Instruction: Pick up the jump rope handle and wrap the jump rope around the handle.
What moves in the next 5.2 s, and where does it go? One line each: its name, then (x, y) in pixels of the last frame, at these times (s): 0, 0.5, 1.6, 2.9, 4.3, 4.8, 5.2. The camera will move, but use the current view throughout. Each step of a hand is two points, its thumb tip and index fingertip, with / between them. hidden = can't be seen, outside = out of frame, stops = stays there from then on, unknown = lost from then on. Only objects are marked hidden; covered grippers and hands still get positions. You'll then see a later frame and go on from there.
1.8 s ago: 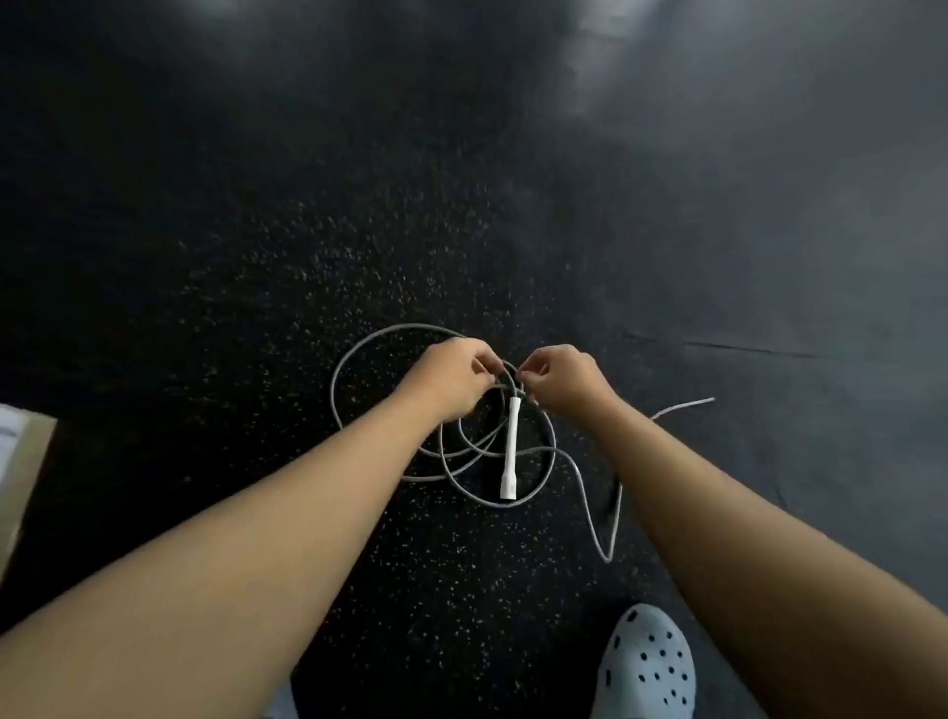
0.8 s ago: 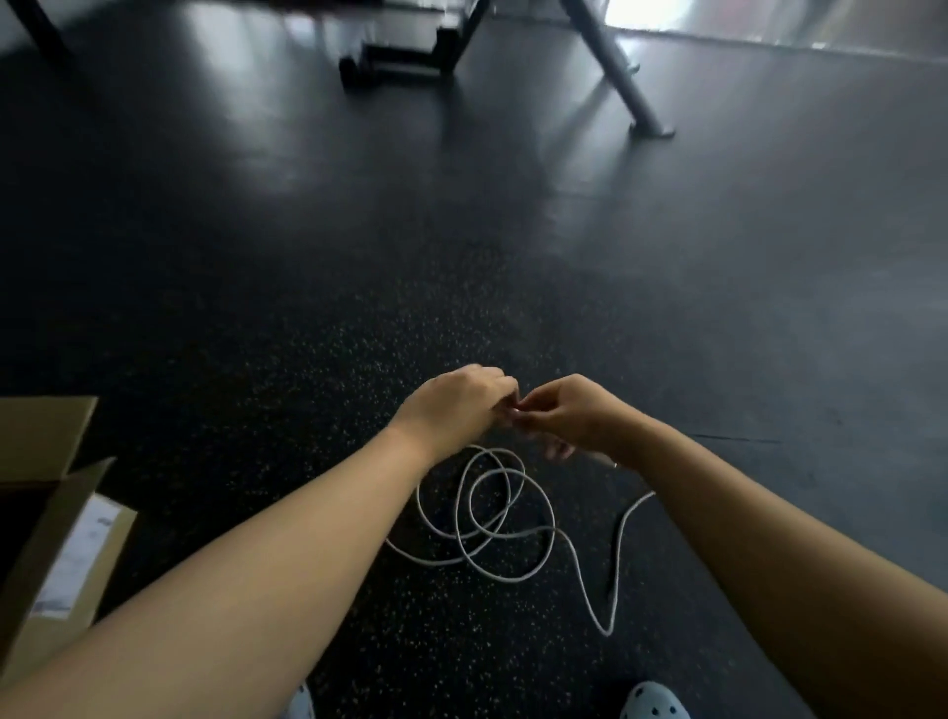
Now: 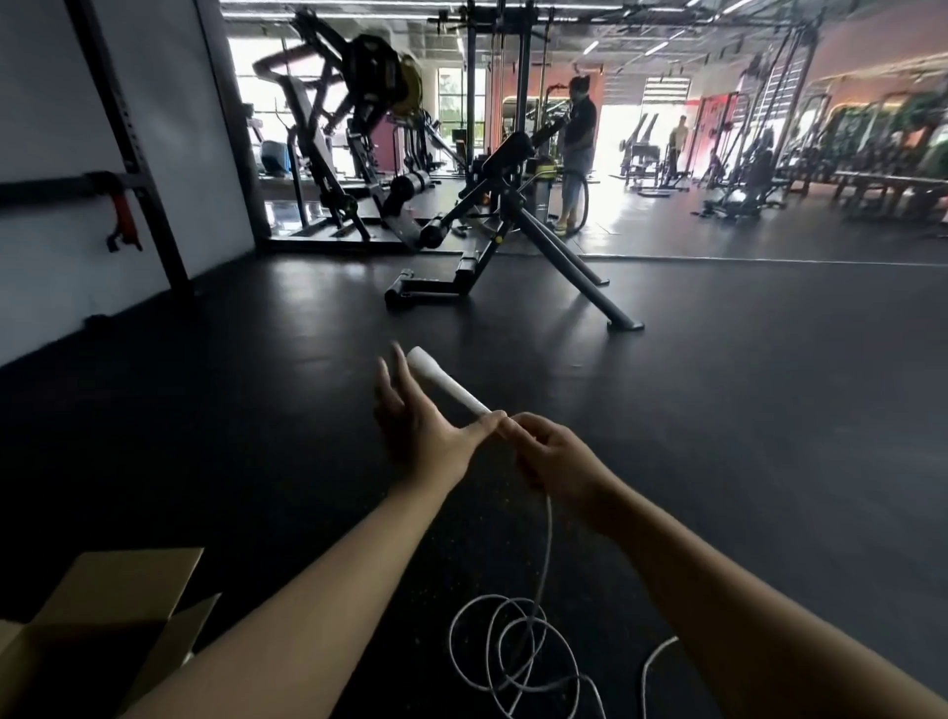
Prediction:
grey jump rope with white handle: (471, 402) (480, 344) (470, 416) (499, 353) (498, 380) (499, 440) (525, 343)
left hand: (496, 414)/(422, 360) (466, 356)/(478, 367) (520, 400)/(511, 392) (477, 297)/(477, 278) (464, 343)/(444, 329) (552, 432)/(536, 398) (530, 300)/(529, 313)
right hand: (503, 418)/(496, 444) (546, 362)/(524, 389) (504, 374)/(507, 373) (523, 373)/(523, 392) (529, 359)/(535, 391) (512, 372)/(537, 354) (624, 309)/(582, 383)

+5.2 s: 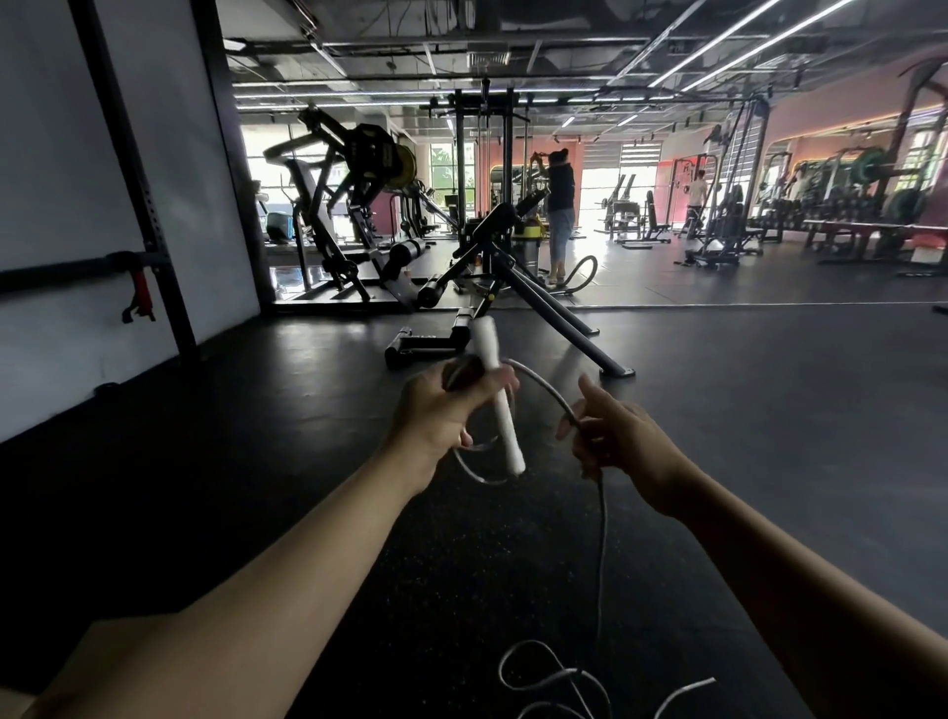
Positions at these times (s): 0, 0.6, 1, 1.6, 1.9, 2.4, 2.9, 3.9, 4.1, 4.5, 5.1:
grey jump rope with white handle: (502, 408) (487, 401) (493, 466) (495, 406) (492, 412) (498, 442) (512, 470) (502, 380) (513, 415) (512, 413) (499, 391)
left hand: (507, 371)/(508, 381) (472, 381)/(473, 387) (523, 442)/(502, 441) (432, 334)/(468, 366) (430, 351)/(475, 381) (464, 385)/(435, 366) (556, 458)/(546, 419) (472, 370)/(466, 357) (513, 419)/(506, 364) (535, 384)/(498, 409) (447, 325)/(496, 359)
right hand: (582, 375)/(555, 436) (523, 389)/(516, 435) (485, 401)/(495, 430) (571, 372)/(522, 418) (508, 388)/(487, 406) (532, 405)/(541, 426) (526, 378)/(532, 380) (542, 353)/(537, 399) (517, 368)/(525, 404) (566, 326)/(568, 400) (518, 369)/(504, 390)

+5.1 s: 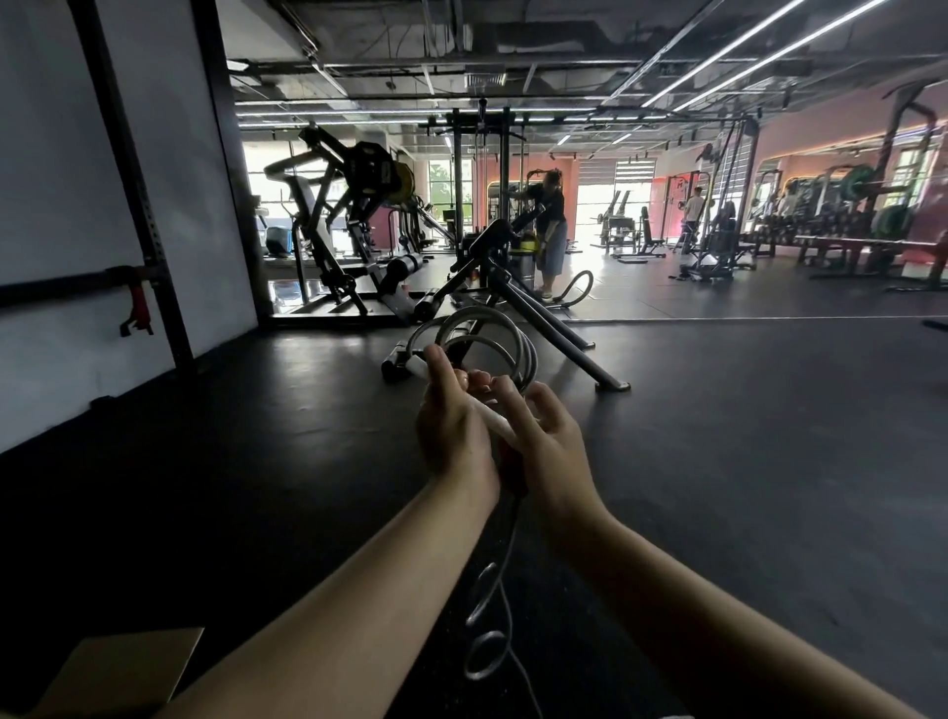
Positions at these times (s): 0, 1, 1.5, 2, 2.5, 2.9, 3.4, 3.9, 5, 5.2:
grey jump rope with white handle: (486, 408) (489, 465) (484, 363) (474, 371) (484, 411) (487, 402) (468, 385) (480, 420) (507, 373) (495, 359)
left hand: (436, 344)/(483, 376) (536, 454)/(525, 419) (467, 314)/(464, 334) (444, 338)/(463, 347) (495, 429)/(492, 372) (508, 373)/(488, 394) (420, 322)/(470, 348) (454, 369)/(442, 341) (488, 317)/(498, 341) (471, 311)/(490, 334)
right hand: (504, 386)/(491, 406) (517, 377)/(516, 387) (546, 362)/(534, 411) (504, 363)/(486, 390) (486, 375)/(497, 411) (518, 358)/(535, 410) (512, 355)/(473, 392) (505, 394)/(513, 414) (534, 337)/(501, 390) (507, 356)/(496, 393)

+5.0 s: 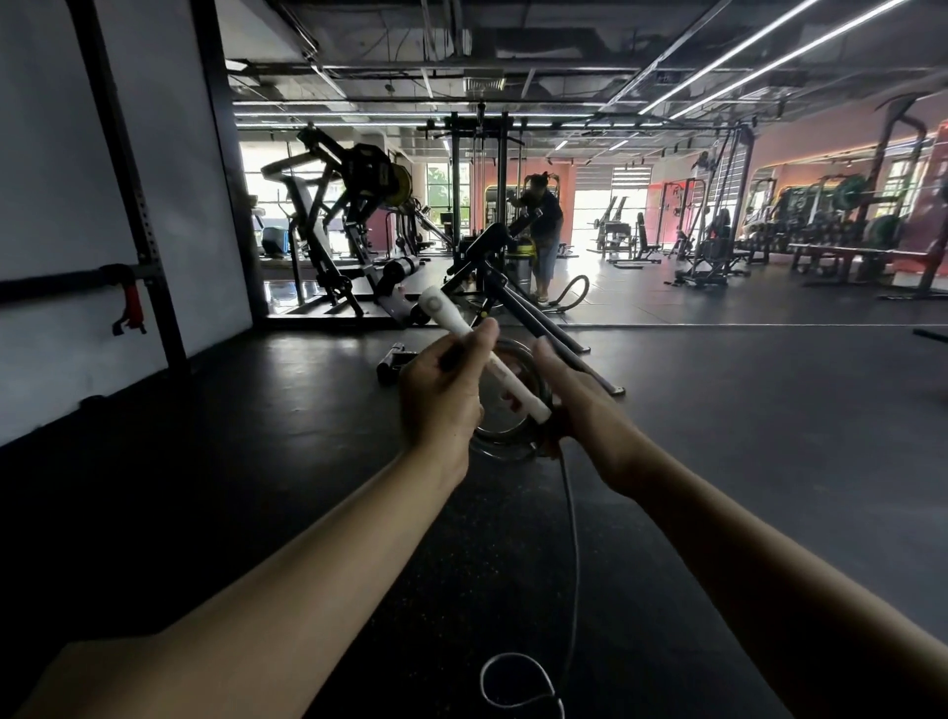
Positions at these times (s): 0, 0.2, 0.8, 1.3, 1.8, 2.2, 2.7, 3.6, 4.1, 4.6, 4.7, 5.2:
grey jump rope with white handle: (504, 378) (492, 364) (504, 426) (504, 403) (483, 356) (485, 366) (474, 414) (496, 341) (491, 361) (504, 442) (505, 435) (475, 358)
left hand: (485, 322)/(495, 346) (468, 315)/(487, 338) (517, 428)/(510, 398) (522, 373)/(501, 401) (466, 306)/(479, 347) (466, 336)/(500, 371) (506, 411)/(501, 303) (480, 283)/(493, 316) (438, 304)/(422, 308) (528, 437)/(500, 434) (525, 423)/(504, 432) (441, 298)/(475, 325)
right hand: (531, 343)/(497, 395) (504, 362)/(493, 398) (479, 365)/(485, 404) (533, 367)/(565, 421) (561, 329)/(518, 383) (497, 370)/(491, 378) (499, 376)/(515, 387) (535, 327)/(504, 376) (509, 337)/(518, 378) (480, 390)/(516, 425) (504, 356)/(519, 409) (530, 342)/(481, 378)

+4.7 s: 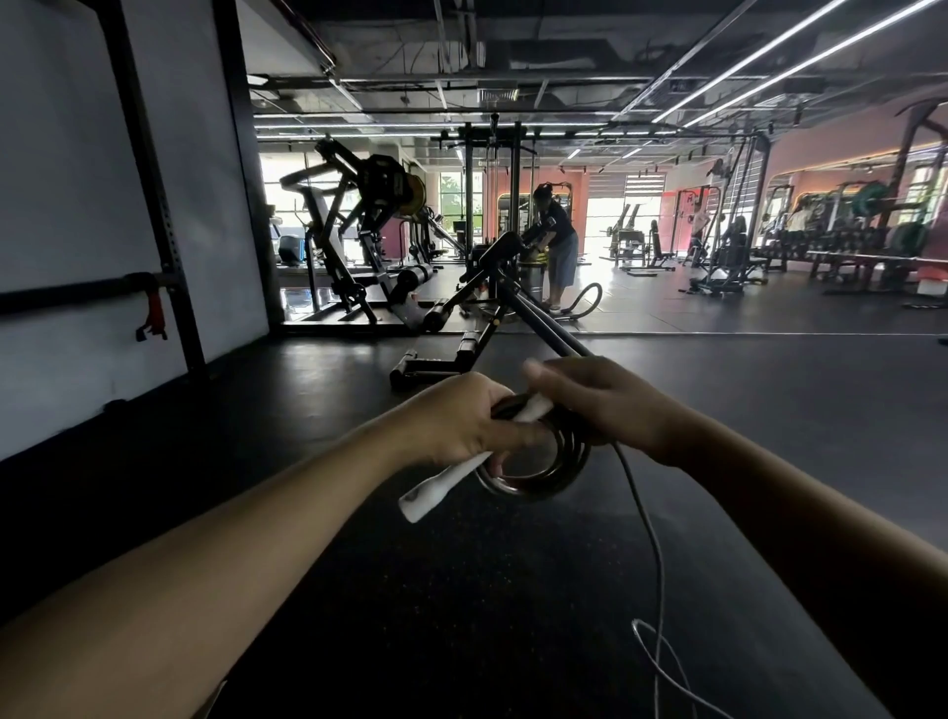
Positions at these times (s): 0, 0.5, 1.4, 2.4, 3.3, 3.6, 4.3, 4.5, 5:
grey jump rope with white handle: (521, 445) (492, 369) (499, 412) (520, 409) (506, 420) (510, 434) (495, 361) (496, 373) (491, 465)
left hand: (542, 433)/(520, 442) (460, 310)/(493, 336) (470, 374)/(452, 336) (537, 370)/(525, 374) (516, 441)/(511, 361) (546, 431)/(509, 428) (475, 328)/(516, 365) (493, 343)/(508, 371) (561, 469)/(567, 324)
right hand: (521, 367)/(535, 419) (547, 353)/(498, 388) (525, 390)/(531, 403) (584, 355)/(566, 405) (489, 391)/(495, 409) (518, 357)/(524, 401) (517, 368)/(504, 386) (523, 377)/(519, 392) (517, 411)/(508, 394)

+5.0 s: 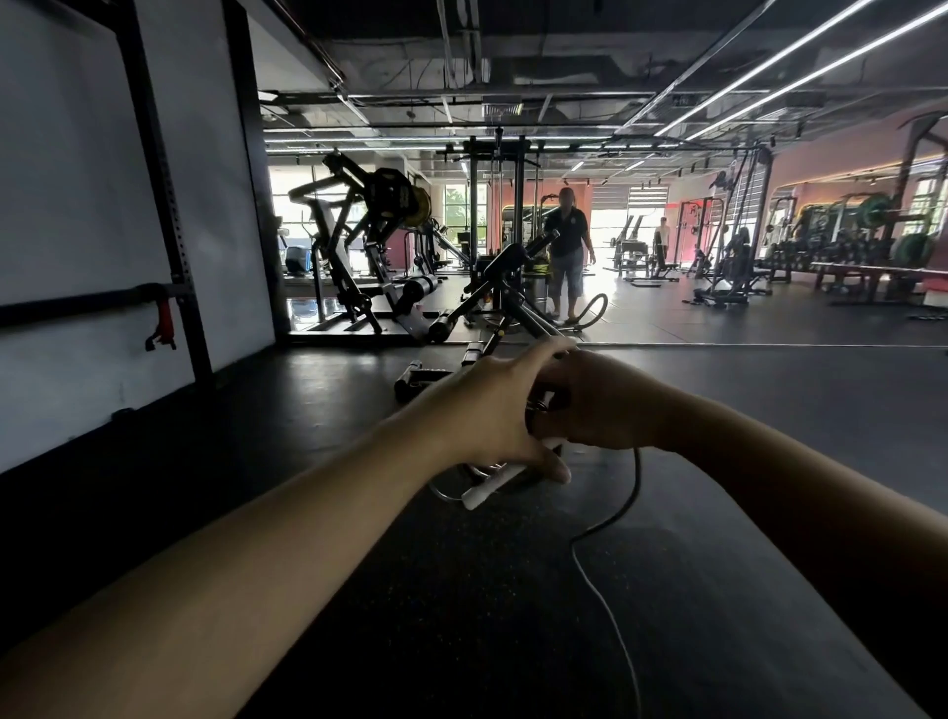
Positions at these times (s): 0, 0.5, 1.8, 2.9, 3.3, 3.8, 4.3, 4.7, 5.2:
grey jump rope with white handle: (501, 476) (542, 408) (539, 401) (514, 414) (507, 475) (529, 380) (529, 390) (546, 414) (503, 348)
left hand: (570, 481)/(574, 338) (558, 366)/(541, 390) (554, 380)/(535, 398) (532, 438)/(534, 340) (555, 477)/(547, 420) (515, 339)/(521, 357) (480, 338)/(445, 336) (551, 432)/(546, 382) (500, 315)/(516, 352)
right hand: (526, 423)/(517, 406) (609, 349)/(588, 416) (602, 320)/(569, 411) (536, 405)/(545, 415) (529, 421)/(540, 434) (575, 347)/(528, 395) (550, 367)/(550, 405) (524, 380)/(529, 395) (586, 339)/(547, 370)

